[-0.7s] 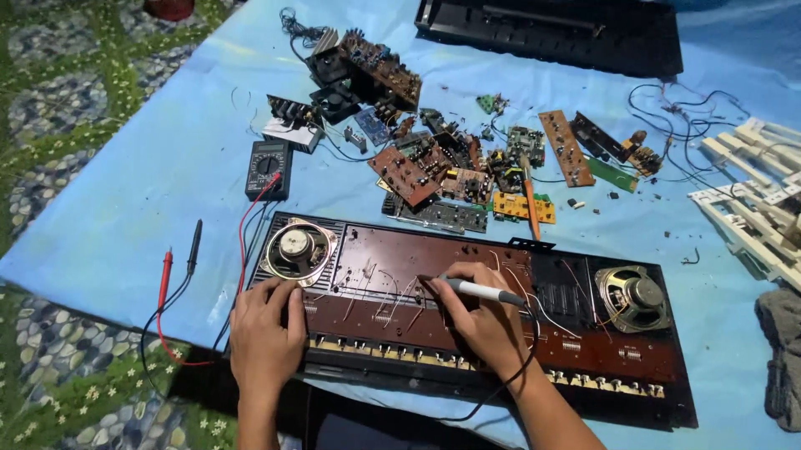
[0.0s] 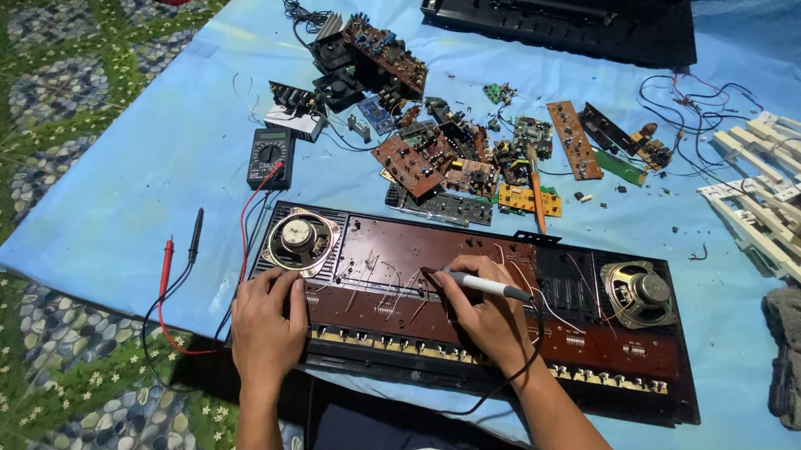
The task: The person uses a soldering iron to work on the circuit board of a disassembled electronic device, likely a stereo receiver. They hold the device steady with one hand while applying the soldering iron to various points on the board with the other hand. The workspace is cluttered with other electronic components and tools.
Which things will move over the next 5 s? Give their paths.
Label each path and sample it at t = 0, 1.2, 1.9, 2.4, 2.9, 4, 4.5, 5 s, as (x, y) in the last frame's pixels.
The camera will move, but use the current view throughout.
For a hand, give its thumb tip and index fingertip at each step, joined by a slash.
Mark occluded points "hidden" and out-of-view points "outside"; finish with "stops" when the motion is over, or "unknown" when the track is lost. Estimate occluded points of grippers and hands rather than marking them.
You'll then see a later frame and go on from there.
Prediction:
white and gray soldering iron: (482, 285) (478, 289) (495, 315) (472, 345) (469, 344) (463, 343) stops
right hand: (438, 280)/(450, 268) (436, 283)/(449, 271) (444, 293)/(454, 292) (420, 335)/(431, 331) (415, 336)/(427, 330) stops

